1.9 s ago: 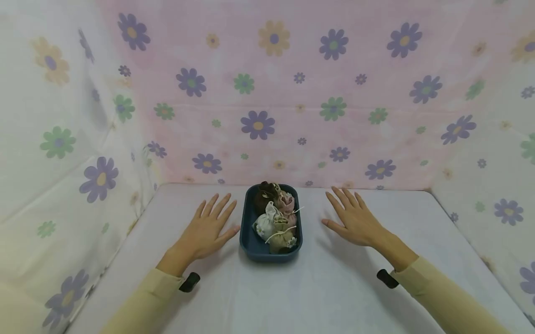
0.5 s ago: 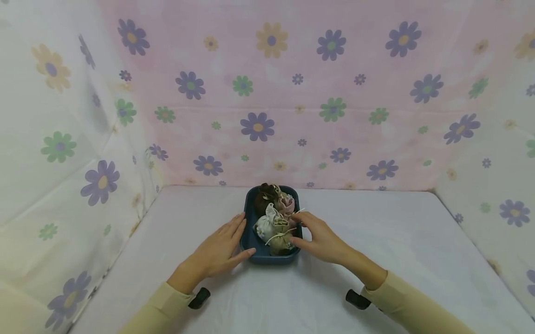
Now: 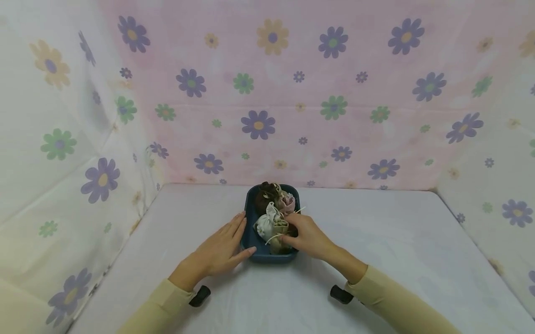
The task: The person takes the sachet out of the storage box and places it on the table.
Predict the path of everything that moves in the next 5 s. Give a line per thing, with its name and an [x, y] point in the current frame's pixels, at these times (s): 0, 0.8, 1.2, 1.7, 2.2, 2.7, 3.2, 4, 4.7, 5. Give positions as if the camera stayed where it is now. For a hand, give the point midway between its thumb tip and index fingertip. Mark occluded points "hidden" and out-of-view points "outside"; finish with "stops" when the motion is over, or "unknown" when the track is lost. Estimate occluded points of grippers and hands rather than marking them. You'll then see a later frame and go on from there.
tan burlap sachet with white flower: [281, 238] [283, 233] [290, 222] [302, 208] [314, 195] [321, 188] [320, 190] [320, 195] [320, 190] [320, 190]
right hand: [275, 236] [277, 221] [285, 212] [297, 198] [311, 183] [320, 178] [318, 179] [318, 186] [328, 189] [329, 192]

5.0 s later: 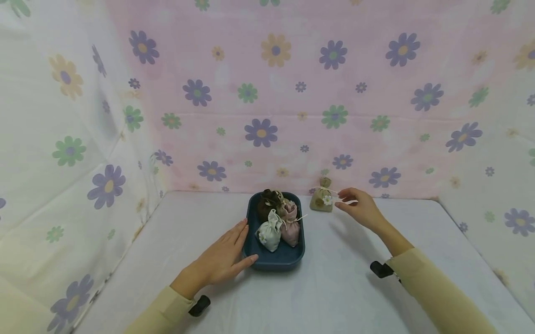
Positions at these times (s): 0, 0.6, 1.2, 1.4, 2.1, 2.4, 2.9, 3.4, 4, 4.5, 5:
pink sachet: [289, 228] [289, 228] [289, 228] [289, 228] [289, 228] [289, 228] [291, 222] [293, 216] [316, 208] [332, 203] [343, 200]
right hand: [331, 199] [320, 209] [300, 216] [295, 217] [283, 218] [283, 220] [287, 213] [291, 206] [315, 197] [332, 193] [343, 188]

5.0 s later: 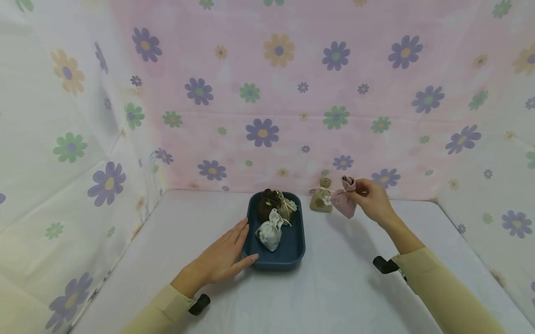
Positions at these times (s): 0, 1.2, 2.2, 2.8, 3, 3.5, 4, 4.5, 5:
pink sachet: [344, 200] [348, 205] [357, 201] stops
right hand: [344, 189] [346, 196] [357, 201] [345, 205] [336, 207] [318, 213] [301, 212] [281, 218] [268, 216]

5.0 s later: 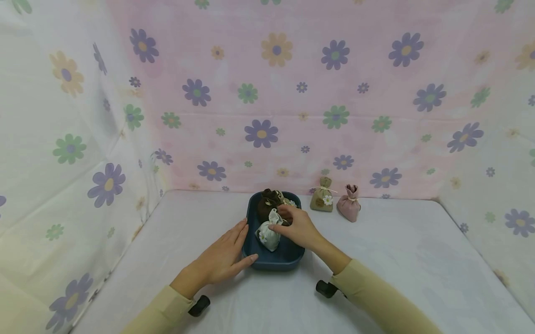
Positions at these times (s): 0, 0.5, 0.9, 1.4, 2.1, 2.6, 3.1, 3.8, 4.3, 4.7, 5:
white sachet: [269, 233] [270, 233] [271, 233] [273, 231] [287, 217] [302, 211] [317, 205] [321, 205] [318, 205] [318, 204] [324, 198]
right hand: [268, 217] [265, 220] [266, 220] [269, 217] [280, 207] [295, 201] [310, 196] [316, 198] [311, 200] [315, 199] [320, 200]

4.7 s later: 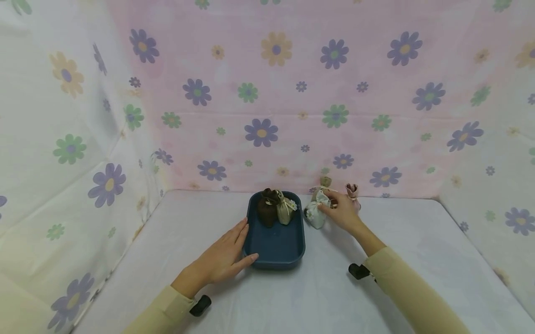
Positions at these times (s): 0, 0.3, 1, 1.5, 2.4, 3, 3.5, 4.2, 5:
khaki drawstring sachet: [284, 211] [284, 211] [284, 211] [284, 211] [284, 211] [283, 211] [284, 211] [286, 211] [303, 213]
right hand: [315, 199] [319, 200] [321, 199] [303, 200] [282, 199] [276, 200] [278, 202] [282, 199] [299, 200]

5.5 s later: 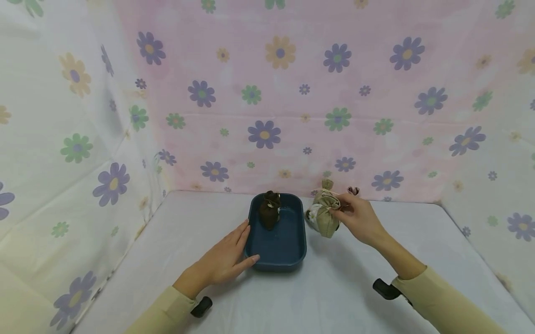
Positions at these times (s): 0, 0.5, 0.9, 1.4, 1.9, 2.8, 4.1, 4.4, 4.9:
khaki drawstring sachet: [327, 218] [345, 223] [347, 221] [341, 221] stops
right hand: [325, 207] [342, 211] [345, 210] [340, 208] [339, 210] [330, 211] [272, 206] [269, 204] [267, 205]

